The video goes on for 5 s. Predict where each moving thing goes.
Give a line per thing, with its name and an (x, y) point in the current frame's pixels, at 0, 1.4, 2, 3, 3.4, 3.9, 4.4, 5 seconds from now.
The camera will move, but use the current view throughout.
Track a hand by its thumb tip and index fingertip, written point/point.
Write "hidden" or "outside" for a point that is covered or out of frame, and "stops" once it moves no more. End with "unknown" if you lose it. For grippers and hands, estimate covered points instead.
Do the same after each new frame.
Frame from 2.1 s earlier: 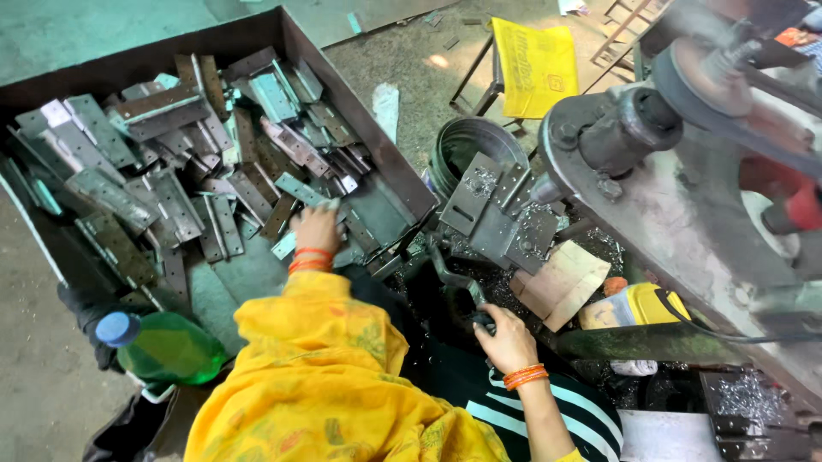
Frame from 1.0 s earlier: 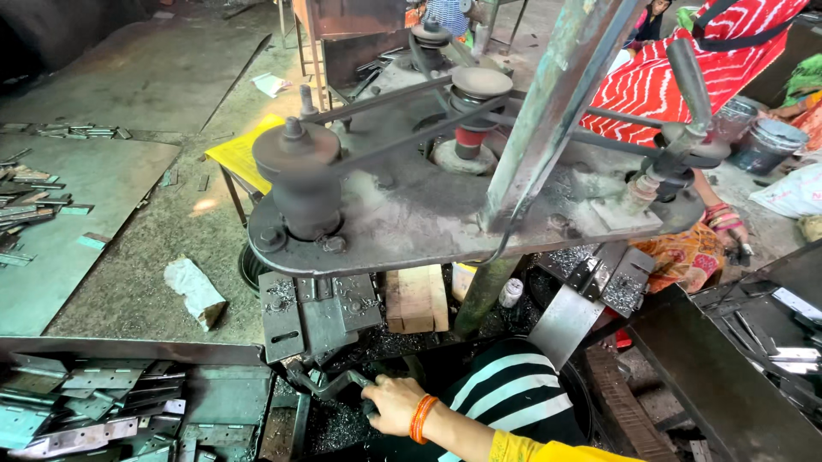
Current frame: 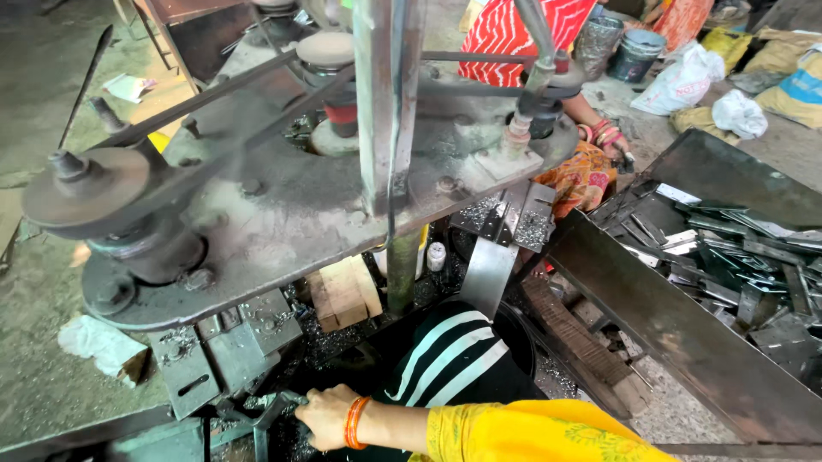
metal crank handle with black grip: (275, 406) (313, 400) (318, 401) (296, 378) (321, 399) (304, 393) (303, 391) (294, 392)
steel butt hinge: hidden (246, 330) (248, 320) (238, 301) (245, 306) (236, 316) (234, 308) (251, 347)
left hand: (184, 440)/(146, 429) (270, 368)/(251, 350) (260, 350)/(253, 341) (258, 327)/(240, 312) (251, 319)/(231, 306) (268, 353)/(250, 341) (267, 334)/(244, 323) (279, 383)/(263, 372)
right hand: (315, 440)/(310, 419) (363, 447)/(343, 418) (360, 442)/(344, 415) (336, 416)/(323, 392) (361, 441)/(343, 416) (336, 421)/(326, 397) (337, 425)/(326, 400) (323, 420)/(315, 394)

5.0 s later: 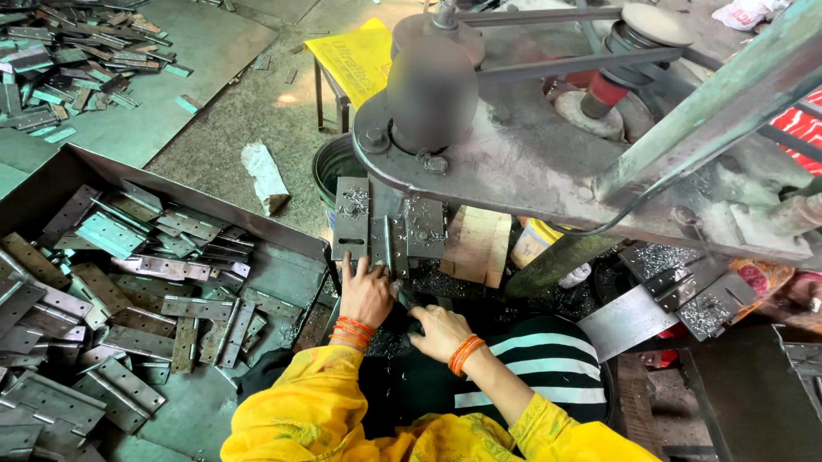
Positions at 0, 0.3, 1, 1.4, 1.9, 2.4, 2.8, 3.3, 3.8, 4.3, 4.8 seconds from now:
metal crank handle with black grip: (406, 302) (407, 307) (389, 305) (389, 305) (402, 295) (411, 323) (408, 302) (408, 300) (413, 317) (413, 320) (408, 301)
steel butt hinge: (388, 246) (389, 247) (389, 262) (395, 249) (388, 233) (392, 231) (392, 218) (394, 217) (391, 211) (389, 204) (392, 196)
left hand: (393, 287)/(385, 271) (385, 290)/(386, 266) (355, 270)/(354, 256) (374, 262)/(368, 237) (393, 279)/(384, 237) (394, 271)/(386, 237) (396, 245)/(383, 223) (391, 250)/(384, 232) (393, 248)/(386, 230) (395, 236)/(391, 223) (400, 238)/(390, 224)
right hand: (414, 338)/(415, 314) (411, 341)/(414, 320) (415, 271)/(420, 256) (411, 293)/(400, 275) (411, 325)/(409, 295) (423, 378)/(420, 348) (422, 347)/(420, 319) (421, 341)/(419, 318) (425, 369)/(422, 340) (425, 369)/(420, 340) (424, 337)/(422, 311)

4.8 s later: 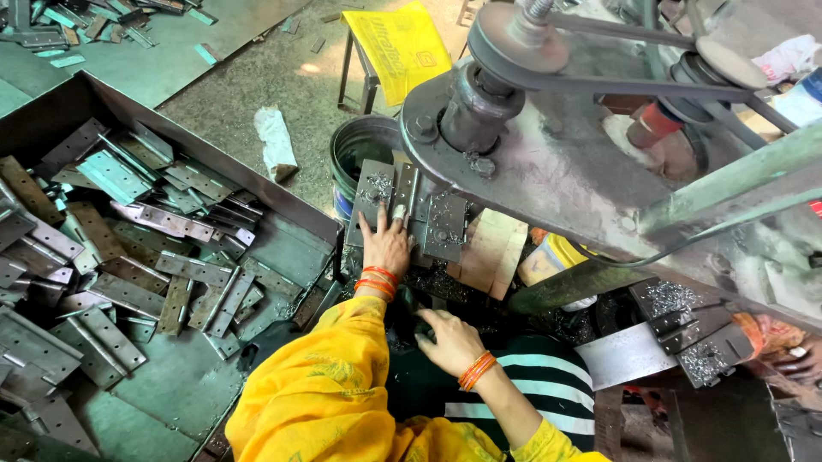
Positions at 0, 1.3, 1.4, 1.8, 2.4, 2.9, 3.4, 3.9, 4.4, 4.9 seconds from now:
metal crank handle with black grip: (410, 303) (421, 316) (421, 312) (392, 302) (401, 299) (399, 300) (412, 304) (410, 304) (411, 316) (408, 308)
steel butt hinge: (408, 193) (419, 177) (415, 186) (407, 184) stops
steel butt hinge: (225, 300) (225, 300) (225, 300) (211, 317) (223, 308) (257, 269) (403, 242) (403, 234) (402, 221) (402, 222)
left hand: (411, 237)/(402, 220) (418, 222)/(407, 206) (403, 227)/(393, 206) (266, 306)/(248, 284) (241, 332)/(230, 306) (259, 287)/(234, 264) (394, 281)/(401, 249) (405, 285)/(405, 248) (404, 271)/(419, 239) (395, 273)/(419, 245)
right hand: (420, 341)/(421, 315) (425, 361)/(425, 334) (427, 357)/(432, 327) (420, 333)/(421, 314) (421, 333)/(421, 316) (414, 336)/(415, 320) (416, 337)/(418, 317) (411, 337)/(414, 315) (416, 372)/(417, 338) (416, 352)/(417, 323)

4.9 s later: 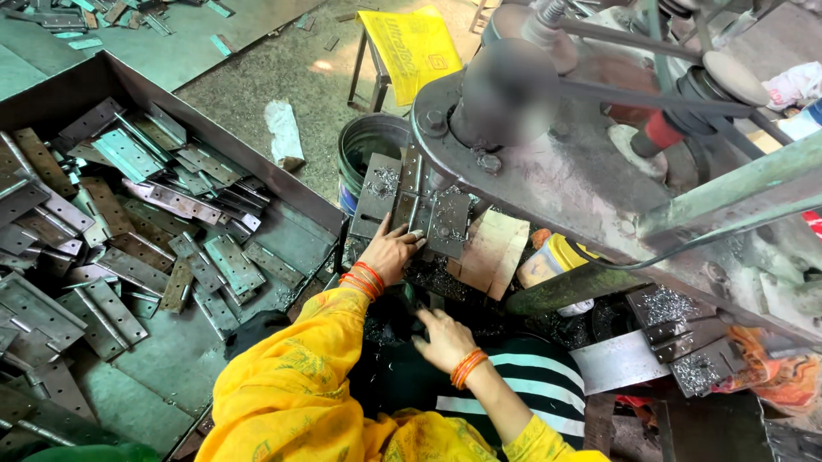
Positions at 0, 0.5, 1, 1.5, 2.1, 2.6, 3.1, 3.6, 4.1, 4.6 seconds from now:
metal crank handle with black grip: (411, 299) (414, 323) (415, 299) (416, 321) (412, 323) (412, 297) (414, 313) (416, 301) (414, 308) (423, 293)
steel butt hinge: (410, 213) (413, 216) (411, 213) (417, 206) (416, 197) (416, 187) (422, 172) (414, 224) (418, 251) (448, 237)
left hand: (400, 264)/(424, 239) (398, 263)/(429, 242) (404, 253)/(398, 245) (412, 235)/(405, 230) (413, 231)/(411, 216) (416, 225)/(409, 206) (419, 209)/(414, 195) (413, 264)/(404, 253) (406, 277)/(408, 257) (411, 229)/(408, 213)
right hand: (416, 342)/(418, 314) (416, 369)/(416, 339) (421, 341)/(424, 315) (411, 369)/(413, 341) (415, 370)/(419, 338) (425, 337)/(428, 312) (416, 367)/(417, 337) (419, 339)/(423, 315) (416, 339)/(426, 315) (464, 252)/(469, 239)

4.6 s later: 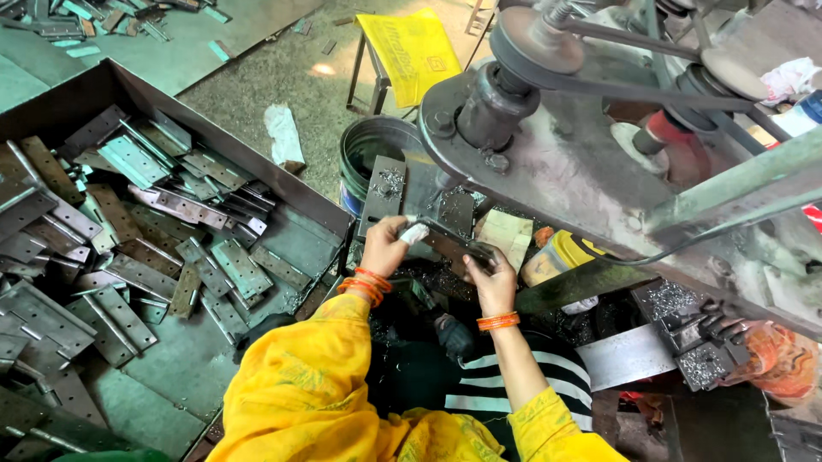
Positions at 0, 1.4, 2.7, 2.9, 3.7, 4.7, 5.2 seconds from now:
metal crank handle with black grip: (424, 298) (407, 303) (413, 316) (411, 310) (397, 303) stops
steel butt hinge: (450, 243) (411, 216) (416, 198) stops
steel butt hinge: (224, 318) (224, 318) (224, 318) (224, 318) (224, 318) (227, 306) (229, 298)
left hand: (414, 234)/(411, 219) (410, 252)/(402, 238) (415, 242)/(408, 221) (416, 236)/(406, 215) (328, 234)/(316, 214) unknown
right hand: (465, 258)/(470, 245) (419, 335)/(421, 312) (416, 362)/(421, 328) (420, 351)/(425, 323) (419, 341)/(419, 321) (406, 347)/(409, 327) (406, 347)/(409, 327)

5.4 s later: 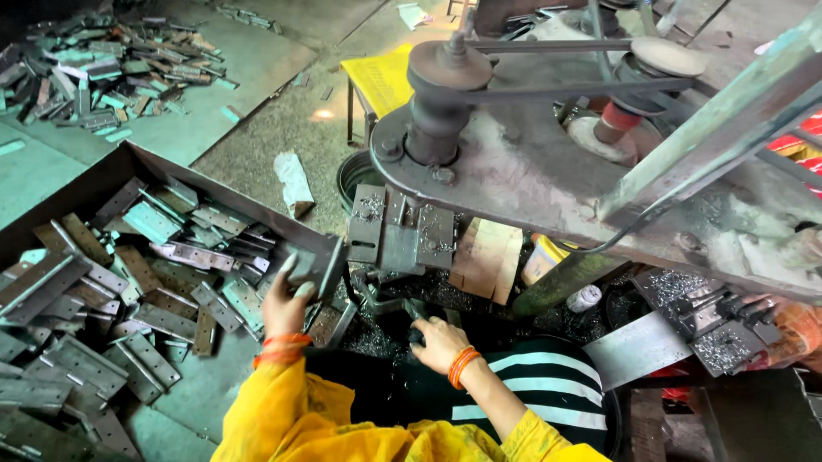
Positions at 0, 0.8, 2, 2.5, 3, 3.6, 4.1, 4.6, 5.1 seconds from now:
metal crank handle with black grip: (403, 305) (415, 320) (414, 311) (419, 328) (412, 338) (414, 323) (389, 323) (385, 300) (388, 303)
steel butt hinge: (316, 267) (405, 237) (400, 223) (408, 222) (402, 212) (405, 205) (377, 234) (373, 242) (376, 244)
left hand: (308, 290)/(293, 262) (400, 271)/(393, 254) (402, 256)/(397, 254) (401, 254)/(397, 245) (399, 247)/(398, 238) (405, 236)/(397, 219) (379, 243)/(374, 226) (374, 282)/(365, 271) (372, 284)/(369, 253)
right hand: (415, 346)/(416, 326) (422, 368)/(421, 339) (422, 355)/(425, 330) (422, 369)/(423, 339) (418, 384)/(418, 354) (423, 371)/(425, 339) (401, 382)/(400, 354) (391, 346)/(396, 330) (394, 352)/(398, 335)

